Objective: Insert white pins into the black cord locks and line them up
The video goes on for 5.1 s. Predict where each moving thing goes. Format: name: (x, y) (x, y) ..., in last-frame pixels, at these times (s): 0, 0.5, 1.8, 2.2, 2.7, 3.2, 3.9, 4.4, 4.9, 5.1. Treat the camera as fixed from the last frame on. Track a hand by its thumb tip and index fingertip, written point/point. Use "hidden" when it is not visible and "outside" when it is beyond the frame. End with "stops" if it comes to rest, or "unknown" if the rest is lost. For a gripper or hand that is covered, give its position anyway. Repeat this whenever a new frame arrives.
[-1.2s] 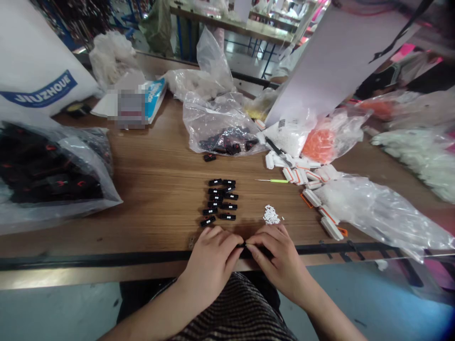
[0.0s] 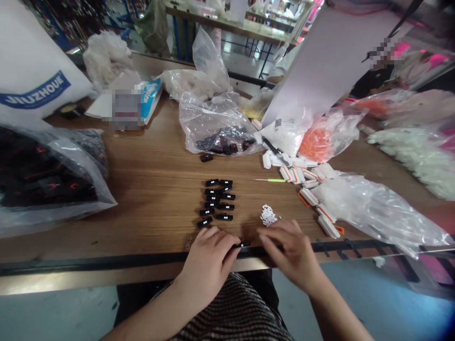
black cord lock: (242, 244) (243, 243) (240, 245) (241, 245) (240, 245) (240, 244) (238, 238) (224, 223) stops
left hand: (237, 247)/(240, 247) (237, 247)/(240, 245) (236, 248)/(240, 247) (236, 248)/(239, 247) (236, 249)/(239, 247) (236, 248)/(239, 246) (232, 249)/(238, 247) (232, 254)/(234, 259) stops
right hand: (264, 236)/(259, 234) (287, 218)/(282, 219) (248, 244)/(244, 249) (250, 249)/(243, 246) (248, 245)/(246, 251) (250, 250)/(244, 251) (243, 241)/(242, 242) (235, 224)/(231, 224) (240, 146)/(237, 147) (235, 148)/(231, 146)

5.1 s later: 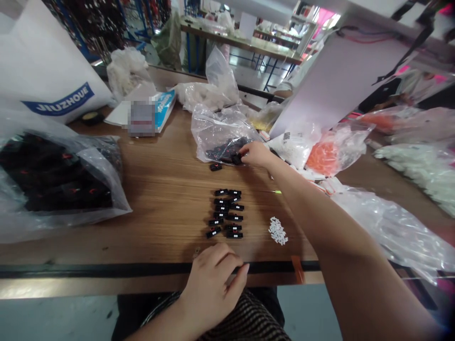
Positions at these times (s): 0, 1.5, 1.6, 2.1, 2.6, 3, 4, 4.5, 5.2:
black cord lock: (238, 158) (255, 264) (254, 264) (253, 261) stops
left hand: (242, 266)/(243, 271) (249, 267)/(256, 265) (249, 267)/(256, 265) (247, 265)/(253, 263) stops
right hand: (244, 159)/(240, 156) (290, 238)/(287, 240) (292, 237)/(290, 242) (298, 236)/(298, 243) (294, 237)/(289, 238) (294, 238)/(291, 241) (260, 263)/(261, 271) stops

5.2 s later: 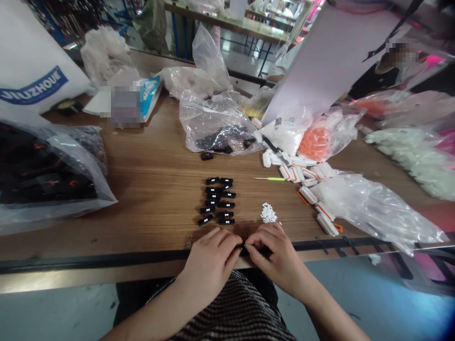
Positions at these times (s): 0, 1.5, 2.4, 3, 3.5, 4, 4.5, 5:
black cord lock: (241, 245) (243, 244) (244, 243) (243, 245) (241, 245) (240, 244) (243, 245) (230, 247)
left hand: (238, 248)/(242, 246) (239, 247)/(242, 245) (238, 248)/(242, 246) (238, 248)/(241, 246) (237, 248)/(241, 248) (238, 248)/(240, 246) (238, 248)/(241, 247) (226, 249)/(229, 247)
right hand: (250, 245)/(250, 253) (286, 225)/(284, 225) (286, 222)/(282, 222) (259, 245)/(258, 251) (247, 245)/(247, 252) (250, 248)/(242, 249) (259, 250)/(248, 244) (261, 251)/(252, 243)

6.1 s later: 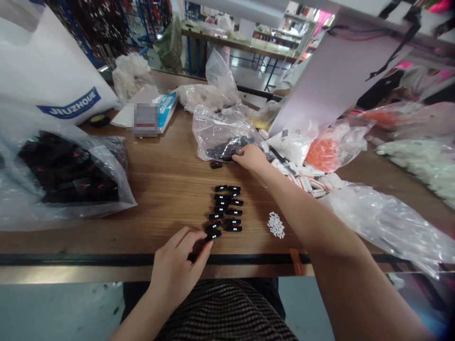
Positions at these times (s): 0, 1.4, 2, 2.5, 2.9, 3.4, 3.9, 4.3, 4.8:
black cord lock: (235, 154) (258, 253) (257, 253) (257, 253) (257, 253) (256, 253) (253, 253) (253, 253) (256, 251)
left hand: (207, 240)/(205, 240) (251, 257)/(259, 252) (251, 257)/(258, 252) (251, 257)/(258, 252) (250, 257)/(257, 252) (250, 257)/(255, 255) stops
right hand: (234, 158)/(239, 163) (291, 233)/(287, 235) (289, 237)/(285, 237) (290, 235)/(288, 240) (289, 235)/(288, 242) (282, 242)/(283, 247) (260, 255)/(259, 260) (261, 259)/(254, 258) (286, 229)/(284, 230)

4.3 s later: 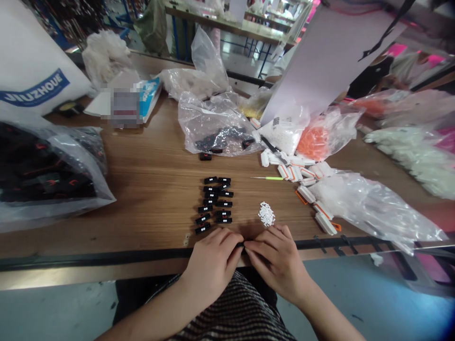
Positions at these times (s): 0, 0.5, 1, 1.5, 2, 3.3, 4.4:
right hand: (251, 249)/(243, 248) (276, 218)/(274, 219) (279, 216)/(278, 222) (279, 222)/(277, 223) (254, 243)/(253, 250) (251, 244)/(248, 247) (252, 248)/(244, 247)

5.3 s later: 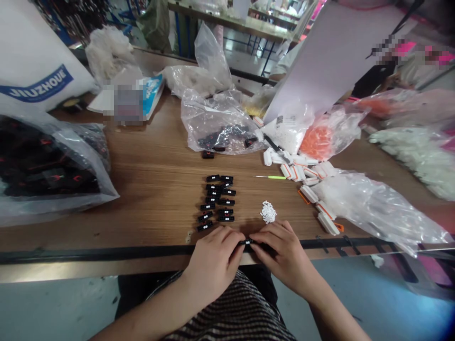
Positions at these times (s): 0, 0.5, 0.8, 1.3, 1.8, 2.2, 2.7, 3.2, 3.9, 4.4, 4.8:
black cord lock: (247, 242) (226, 225) stops
green-handled needle tool: (274, 177) (274, 177) (274, 177) (274, 176) (264, 172) (274, 157) (255, 148) (260, 155) (240, 168) (235, 169) (236, 167)
left hand: (241, 245)/(245, 242) (234, 273)/(242, 275) (234, 275)/(242, 277) (202, 193)/(204, 196) (213, 179)/(213, 174) (214, 179)/(215, 176) (211, 179)/(213, 177) stops
right hand: (256, 243)/(250, 240) (235, 229)/(230, 226) (237, 229)/(232, 224) (282, 179)/(275, 176) (269, 175)/(267, 175) (267, 158)/(267, 157) (248, 149)/(248, 151) (246, 152)/(243, 160) (228, 166)/(223, 175) (223, 167)/(220, 178) (225, 164)/(221, 174)

